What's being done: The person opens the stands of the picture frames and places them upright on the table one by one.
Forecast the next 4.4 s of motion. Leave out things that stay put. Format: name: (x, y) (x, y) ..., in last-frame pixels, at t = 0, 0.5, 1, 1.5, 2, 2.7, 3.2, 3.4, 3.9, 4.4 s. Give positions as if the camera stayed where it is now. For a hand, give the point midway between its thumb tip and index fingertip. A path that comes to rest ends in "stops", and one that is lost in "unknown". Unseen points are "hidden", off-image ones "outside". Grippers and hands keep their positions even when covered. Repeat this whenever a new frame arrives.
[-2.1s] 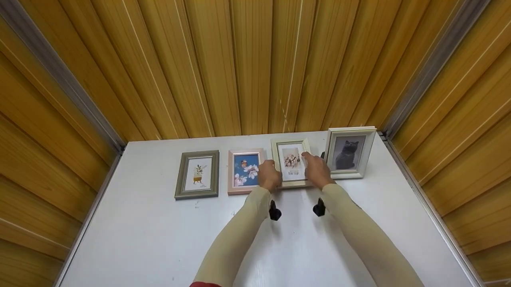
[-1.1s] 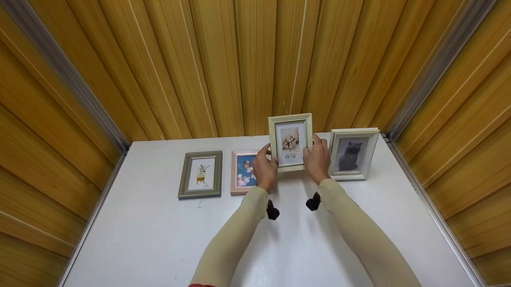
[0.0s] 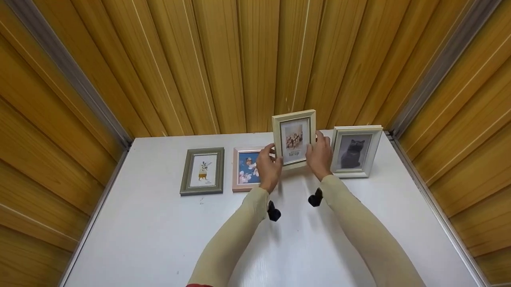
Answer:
left hand: (282, 154) (287, 157) (293, 159) (293, 159) (292, 156) (294, 153) (296, 152) stops
right hand: (317, 139) (314, 141) (313, 143) (312, 144) (316, 139) (303, 116) (292, 118) stops

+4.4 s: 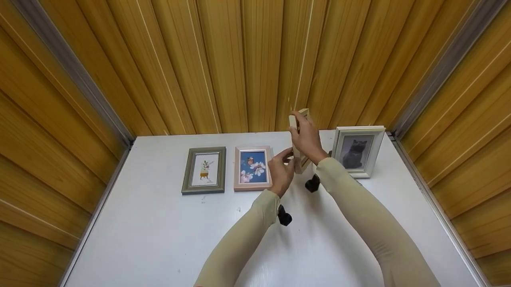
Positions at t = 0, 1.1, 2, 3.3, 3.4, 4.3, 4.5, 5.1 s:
left hand: (300, 155) (310, 162) (306, 164) (291, 161) (291, 161) (304, 152) (307, 154) (308, 160)
right hand: (294, 122) (303, 124) (304, 126) (308, 125) (308, 125) (308, 124) (307, 124) (302, 127)

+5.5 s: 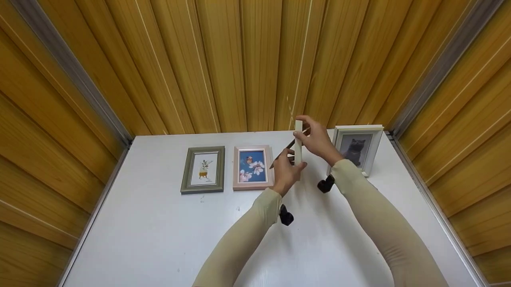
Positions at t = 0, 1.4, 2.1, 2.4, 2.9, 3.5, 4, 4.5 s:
left hand: (306, 161) (300, 159) (290, 160) (290, 159) (286, 148) stops
right hand: (299, 128) (314, 127) (318, 138) (317, 139) (321, 141) (322, 142) (325, 144) (323, 147)

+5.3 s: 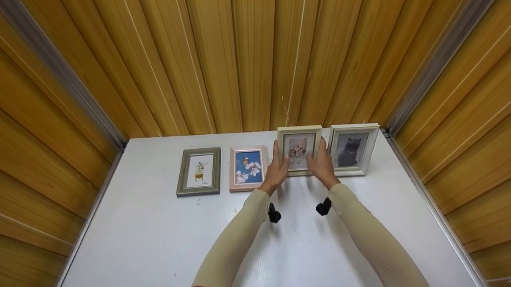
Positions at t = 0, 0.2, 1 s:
right hand: (320, 148) (320, 147) (313, 139)

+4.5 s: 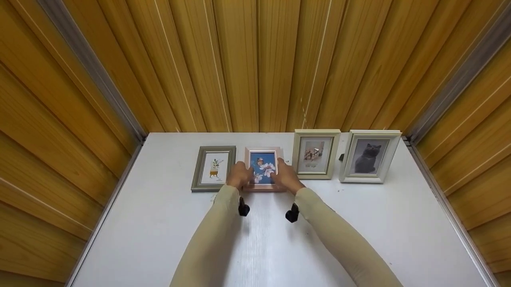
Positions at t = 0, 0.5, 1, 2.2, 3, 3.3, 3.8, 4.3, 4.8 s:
pink picture frame with blue blossom print: (263, 169) (262, 170) (262, 171) (262, 167) (261, 151) (262, 148) stops
left hand: (254, 173) (253, 182) (251, 182) (251, 173) (248, 158) (248, 157) (248, 157) (247, 158) (251, 162)
right hand: (279, 168) (280, 173) (282, 177) (281, 172) (284, 155) (284, 152) (284, 151) (282, 149) (279, 147)

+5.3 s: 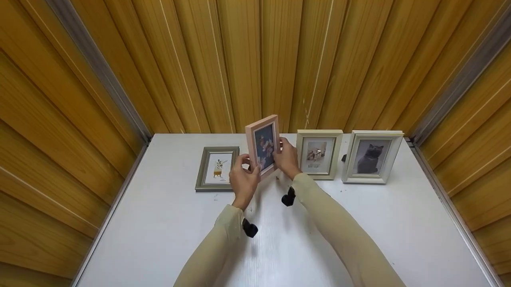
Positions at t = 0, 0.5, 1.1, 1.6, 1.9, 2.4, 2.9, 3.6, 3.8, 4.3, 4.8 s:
pink picture frame with blue blossom print: (263, 147) (264, 148) (265, 147) (268, 144) (266, 144) (268, 143) (269, 143) (271, 141) (272, 142) stops
left hand: (258, 164) (258, 163) (259, 161) (262, 158) (261, 156) (264, 155) (267, 153) (271, 154) (270, 156) (268, 160) (273, 164)
right hand: (280, 147) (281, 147) (282, 144) (280, 132) (268, 125) (259, 125) (261, 126) (266, 126) (268, 126) (275, 126) (277, 128)

